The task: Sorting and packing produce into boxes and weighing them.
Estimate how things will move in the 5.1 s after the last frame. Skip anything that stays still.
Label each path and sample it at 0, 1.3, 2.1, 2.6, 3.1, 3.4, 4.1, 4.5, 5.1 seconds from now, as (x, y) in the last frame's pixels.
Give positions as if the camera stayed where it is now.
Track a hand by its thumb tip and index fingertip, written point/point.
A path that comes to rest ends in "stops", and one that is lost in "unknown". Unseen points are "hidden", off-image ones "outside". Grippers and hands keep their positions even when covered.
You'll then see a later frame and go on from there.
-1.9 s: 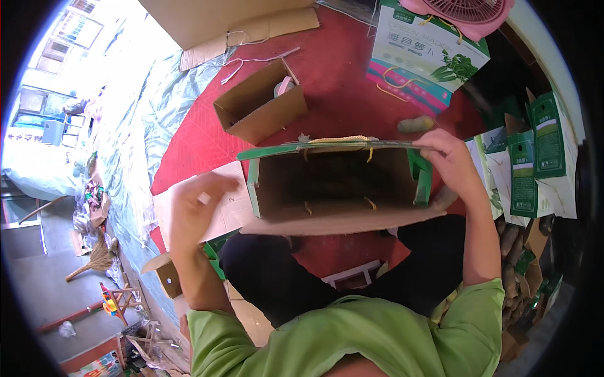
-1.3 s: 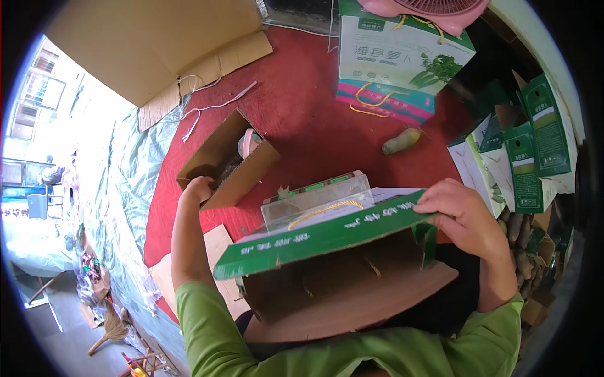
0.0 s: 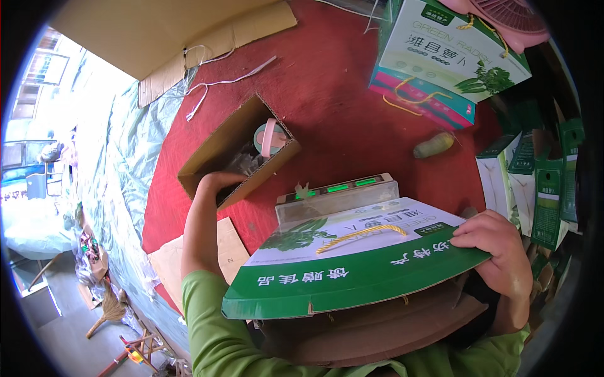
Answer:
left hand: (250, 180)/(244, 188) (244, 182)/(241, 188) (239, 145)/(239, 154) (237, 148)/(239, 154) (239, 150)/(238, 158) (241, 160)/(233, 166) (244, 153)/(235, 160) (243, 153)/(234, 159) (244, 155)/(236, 167)

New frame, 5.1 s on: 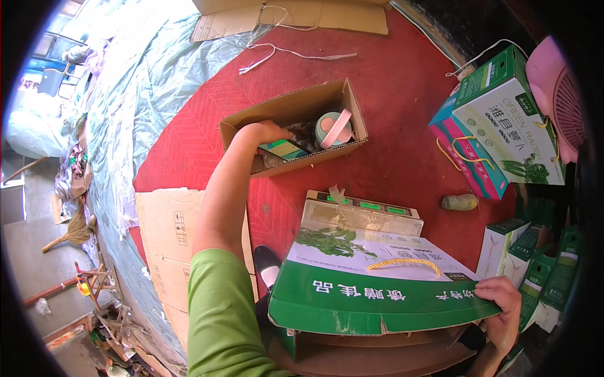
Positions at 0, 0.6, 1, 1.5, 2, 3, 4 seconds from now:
green and white radish gift box: (379, 300) (375, 302) (396, 300) (438, 317) (428, 322) (429, 369) hidden
smartphone with colorful screen: (283, 149) (278, 152) (259, 152) hidden hidden hidden hidden
left hand: (295, 134)/(278, 142) (292, 144)/(276, 148) (276, 150)/(264, 148) (277, 152)/(272, 150) (264, 144)/(260, 140) outside unknown
right hand: (476, 308)/(480, 293) (477, 309)/(479, 294) (476, 310)/(476, 291) (467, 313)/(466, 304) (466, 315)/(466, 303) (473, 308)/(495, 290) (403, 329)/(406, 325)

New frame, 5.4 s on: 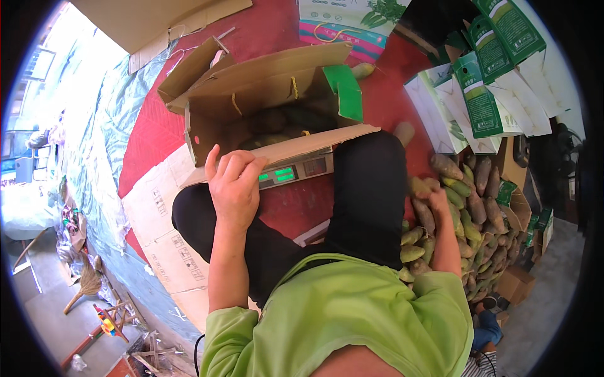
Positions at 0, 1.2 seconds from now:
green and white radish gift box: (274, 113) (285, 106)
yellow-green radish: (421, 188) (285, 134)
left hand: (255, 167)/(261, 160) (247, 155)/(252, 148)
right hand: (420, 195)/(424, 188) (422, 153)/(425, 140)

